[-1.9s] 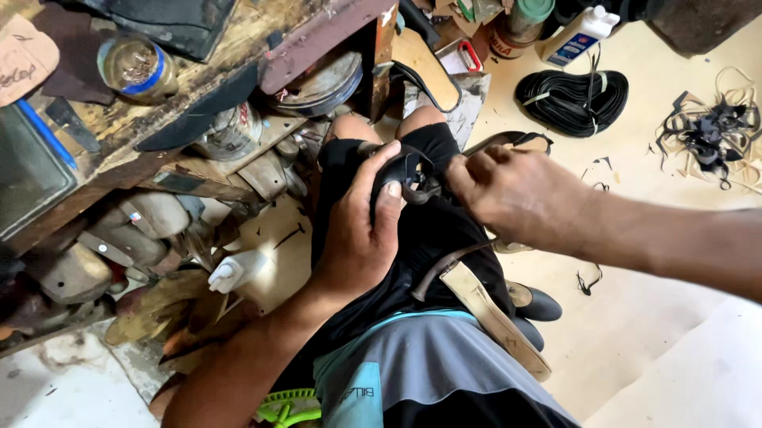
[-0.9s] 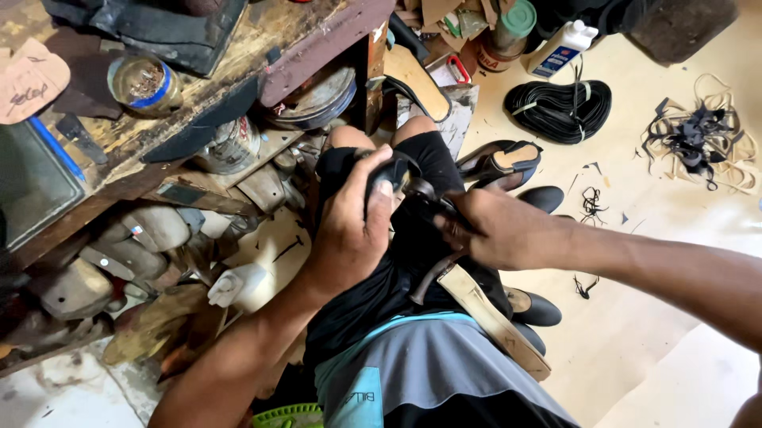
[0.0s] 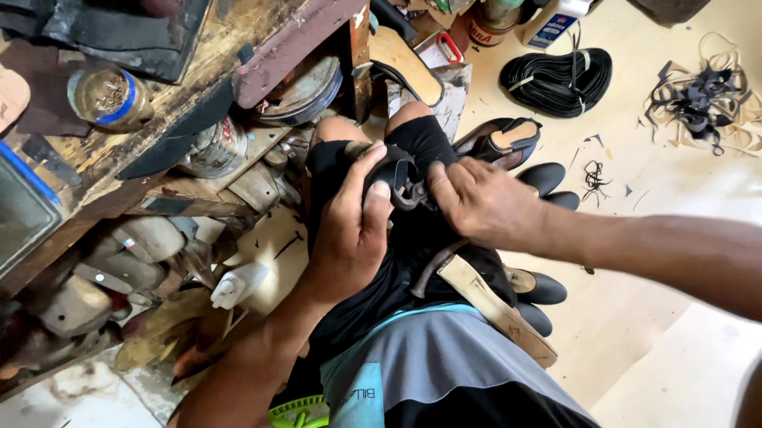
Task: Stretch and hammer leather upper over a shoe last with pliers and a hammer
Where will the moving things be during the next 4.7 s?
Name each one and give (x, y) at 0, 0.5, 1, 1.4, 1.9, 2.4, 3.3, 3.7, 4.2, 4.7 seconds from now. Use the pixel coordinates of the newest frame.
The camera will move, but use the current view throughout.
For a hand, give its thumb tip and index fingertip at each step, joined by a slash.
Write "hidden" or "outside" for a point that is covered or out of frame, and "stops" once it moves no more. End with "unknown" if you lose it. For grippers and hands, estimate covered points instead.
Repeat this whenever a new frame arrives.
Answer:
shoe last with black leather upper: (385, 175) (392, 171) (392, 179) (410, 181) (403, 166) (407, 176) (398, 175) (397, 166) (403, 176) (399, 167)
black-handled lasting pliers: (424, 195) (428, 203) (435, 222) (454, 216) (435, 207) (453, 208) (429, 204) (431, 207) (435, 209) (416, 209)
left hand: (376, 187)/(387, 147) (387, 195)/(394, 156) (383, 191)/(394, 148) (412, 205)/(420, 164) (402, 202)/(402, 154) (408, 200)/(413, 156) (394, 192)/(384, 145) (395, 197)/(378, 149) (400, 210)/(383, 159) (391, 195)/(371, 144)
right hand: (444, 191)/(432, 160) (451, 199)/(443, 180) (443, 237)/(445, 223) (452, 244)/(464, 264) (452, 202)/(446, 183) (448, 227)/(454, 248) (456, 201)/(440, 172) (451, 220)/(437, 186) (469, 230)/(457, 223) (433, 217)/(420, 187)

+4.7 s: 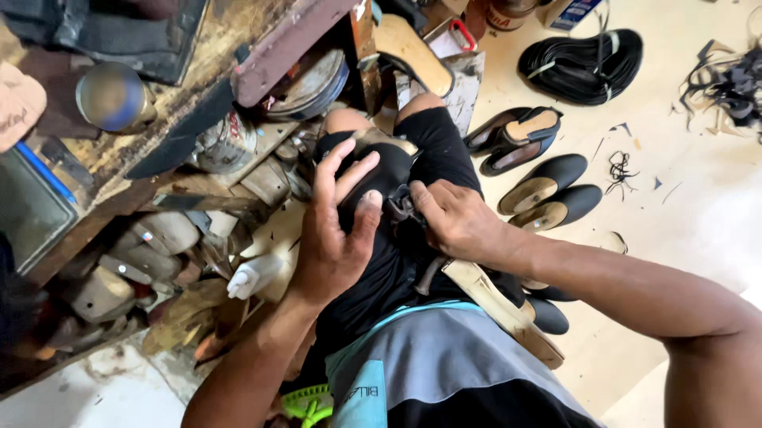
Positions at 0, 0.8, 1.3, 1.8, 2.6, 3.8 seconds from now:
shoe last with black leather upper: (381, 169) (380, 174) (374, 169) (368, 173) (326, 200) (333, 202)
black-handled lasting pliers: (410, 207) (398, 216) (389, 216) (384, 218) hidden (296, 2)
wooden-handled cobbler's hammer: (488, 300) (488, 300) (488, 300) (488, 300) (488, 300) (454, 142)
left hand: (373, 197)/(354, 146) (366, 198)/(356, 155) (364, 196)/(352, 159) (356, 200)/(356, 166) (308, 200)/(300, 178) (340, 193)/(327, 169)
right hand: (427, 215)/(413, 185) (418, 223)/(402, 193) (407, 226)/(394, 195) (400, 237)/(387, 213) outside (437, 192)/(438, 161)

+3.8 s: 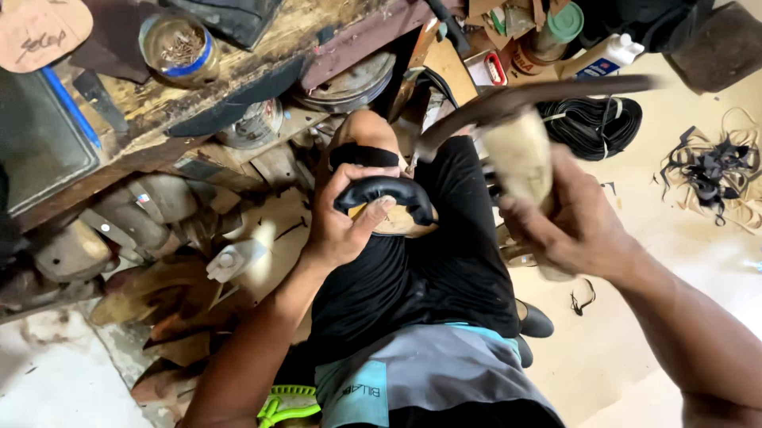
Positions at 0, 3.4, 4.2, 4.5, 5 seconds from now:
shoe last with black leather upper: (388, 204) (363, 214) (362, 219) (365, 245) (416, 235)
wooden-handled cobbler's hammer: (526, 172) (405, 208) (399, 199) (540, 202) (584, 210)
left hand: (399, 197)/(389, 171) (356, 204)/(330, 180) (356, 209)/(323, 182) (363, 238)/(346, 203) (418, 230)/(411, 206)
right hand: (494, 216)/(501, 187) (411, 217)/(404, 207) (417, 230)/(414, 217) (508, 236)/(505, 207) (547, 243)/(558, 209)

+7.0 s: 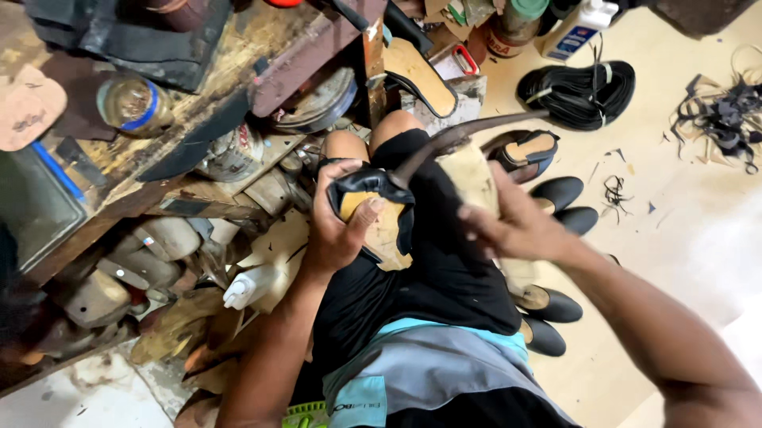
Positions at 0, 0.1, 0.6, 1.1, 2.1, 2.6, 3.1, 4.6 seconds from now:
shoe last with black leather upper: (379, 219) (381, 213) (396, 199) (420, 186) (424, 183) (414, 187) (390, 182) (438, 209)
black-handled lasting pliers: (350, 13) (350, 13) (350, 13) (350, 13) (350, 13) (350, 13) (350, 13) (484, 233)
wooden-handled cobbler's hammer: (476, 188) (491, 194) (484, 313) stops
left hand: (379, 204)/(361, 169) (380, 209)/(361, 172) (400, 168)/(374, 134) (428, 161)/(419, 113) (421, 165)/(424, 129) (428, 171)/(424, 119) (394, 160)/(391, 112) (443, 210)/(447, 182)
right hand: (468, 212)/(464, 187) (481, 216)/(475, 203) (482, 248)/(500, 247) (434, 156)/(450, 118) (436, 149)/(440, 149) (429, 148)/(428, 135) (408, 82)/(401, 67) (469, 231)/(485, 266)

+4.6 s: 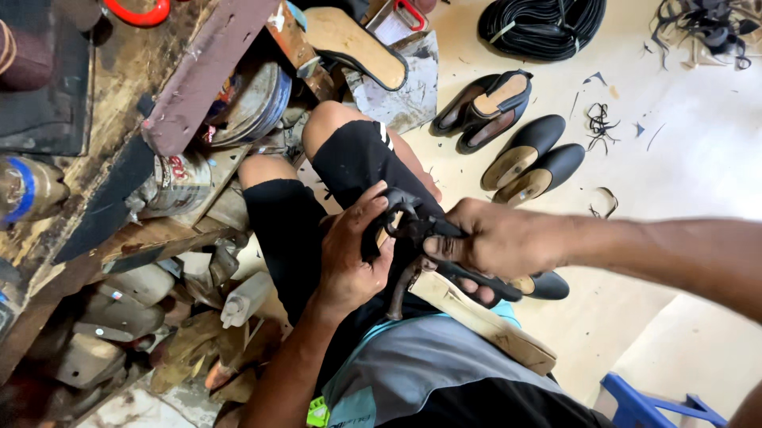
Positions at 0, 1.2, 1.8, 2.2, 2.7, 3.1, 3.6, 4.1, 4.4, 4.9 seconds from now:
shoe last with black leather upper: (386, 232) (357, 215) (389, 216) (364, 218) (371, 197) (391, 194) (370, 202) (372, 168) (373, 174) (383, 171)
black-handled lasting pliers: (443, 244) (401, 205) (432, 217) (414, 210) (432, 190) (427, 178) (398, 194) (428, 177) (421, 182) (408, 183)
left hand: (392, 230)/(389, 200) (369, 223)/(346, 173) (399, 221)/(395, 185) (379, 227)/(350, 179) (386, 198)/(369, 150) (398, 207)/(382, 160) (364, 202)/(360, 165) (390, 182)/(382, 143) (386, 191)/(378, 139) (375, 179)/(378, 156)
right hand: (423, 250)/(448, 284) (394, 227)/(424, 243) (448, 237)/(467, 244) (410, 240)/(434, 250) (430, 201)/(433, 190) (439, 215)/(432, 188) (419, 191)/(406, 171) (425, 195)/(438, 198) (428, 204)/(417, 173) (430, 205)/(432, 184)

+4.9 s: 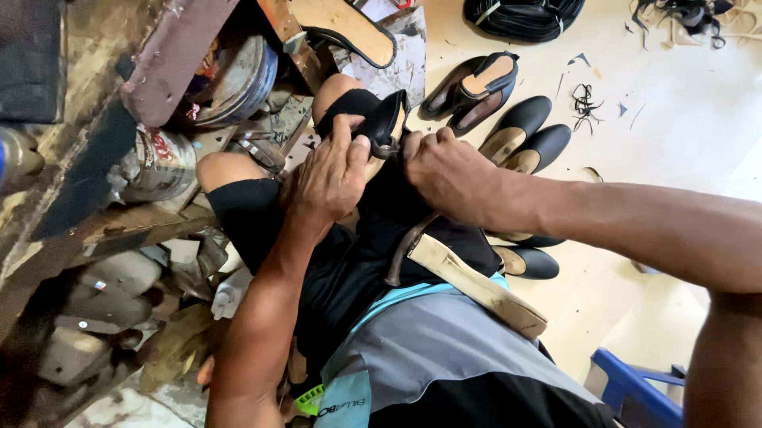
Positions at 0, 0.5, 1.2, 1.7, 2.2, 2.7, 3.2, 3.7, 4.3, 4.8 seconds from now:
shoe last with black leather upper: (371, 137) (367, 128) (371, 134) (383, 143) (382, 135) (391, 132) (391, 132) (395, 131) (401, 132) (401, 134)
black-handled lasting pliers: (396, 150) (404, 129) (405, 147) (426, 161) (411, 148) (420, 144) (422, 139) (426, 143) (429, 143) (431, 148)
left hand: (363, 143)/(365, 122) (365, 138)/(362, 108) (374, 141)/(366, 111) (386, 152)/(375, 119) (385, 142)/(376, 111) (393, 135)/(384, 107) (394, 135)/(386, 108) (400, 134)/(395, 106) stops
right hand: (419, 171)/(421, 149) (428, 147)/(419, 125) (427, 154)/(417, 129) (424, 181)/(441, 190) (437, 139)/(427, 116) (444, 139)/(432, 114) (449, 137)/(434, 111) (455, 149)/(440, 120) (457, 146)/(444, 117) (458, 153)/(446, 128)

